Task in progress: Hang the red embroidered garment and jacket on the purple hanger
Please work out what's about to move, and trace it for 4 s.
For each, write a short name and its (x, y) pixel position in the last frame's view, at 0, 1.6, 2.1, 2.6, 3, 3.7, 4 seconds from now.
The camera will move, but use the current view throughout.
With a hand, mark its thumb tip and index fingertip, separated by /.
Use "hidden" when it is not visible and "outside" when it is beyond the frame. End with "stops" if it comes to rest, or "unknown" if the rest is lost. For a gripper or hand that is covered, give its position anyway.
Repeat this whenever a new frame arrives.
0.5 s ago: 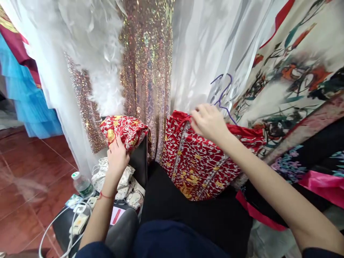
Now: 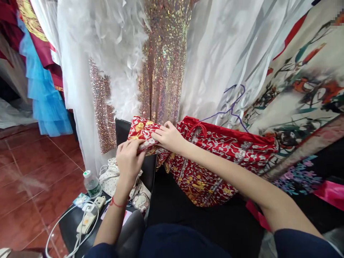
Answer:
red and gold embroidered jacket: (148, 136) (169, 132) (171, 130) (170, 130) (174, 131) (172, 134) (173, 132)
left hand: (142, 147)/(145, 142) (181, 102)/(179, 102) (187, 105)/(180, 100) (183, 106)/(178, 103) (186, 107)/(183, 105) (192, 114)/(186, 117) (191, 109)/(186, 114)
right hand: (153, 138)/(152, 137) (176, 115)/(180, 111) (184, 103)/(185, 103) unknown

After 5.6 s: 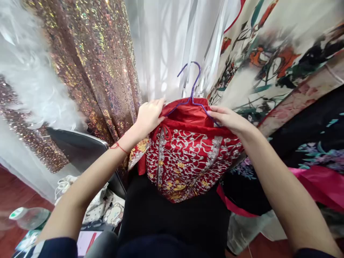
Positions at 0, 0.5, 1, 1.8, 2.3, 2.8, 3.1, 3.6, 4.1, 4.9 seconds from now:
red and gold embroidered jacket: (161, 122) (163, 121) (153, 117) (150, 118) (162, 131) (166, 134) (201, 131) (180, 138) (181, 152) (180, 148)
red embroidered skirt: (185, 161) (185, 170) (186, 170) (187, 171) (191, 177) (197, 180) (198, 181) (191, 183) (179, 197) (179, 197)
left hand: (164, 117)/(166, 103) (152, 146)/(139, 135) (133, 118)/(130, 113) (119, 109)/(118, 107) (167, 142)/(158, 147) (219, 151)/(211, 139) (210, 142)/(207, 137) (207, 146)/(207, 140) unknown

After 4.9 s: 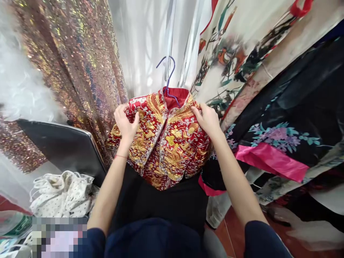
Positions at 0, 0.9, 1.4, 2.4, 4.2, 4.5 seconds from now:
red and gold embroidered jacket: (163, 136) (157, 138) (163, 138) (162, 136) (164, 128) (164, 128)
left hand: (137, 114)/(131, 109) (126, 123)/(122, 111) (121, 108)/(122, 114) (148, 156)/(149, 158) (153, 173)/(156, 173) (154, 175)/(157, 175)
right hand: (191, 107)/(194, 111) (178, 113)/(174, 102) (175, 118)/(174, 119) (166, 163)/(163, 163) (161, 175)/(159, 175) (160, 175)/(159, 175)

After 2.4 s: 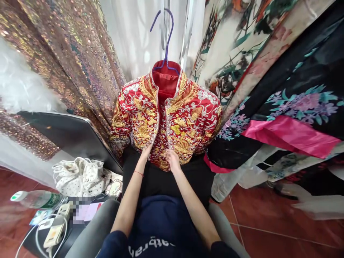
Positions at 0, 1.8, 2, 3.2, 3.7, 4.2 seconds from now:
red and gold embroidered jacket: (164, 118) (166, 111) stops
left hand: (152, 140)/(153, 142) (158, 156)/(161, 155) (159, 157)/(162, 157) (160, 156)/(159, 162) stops
right hand: (169, 145)/(167, 145) (166, 157)/(164, 157) stops

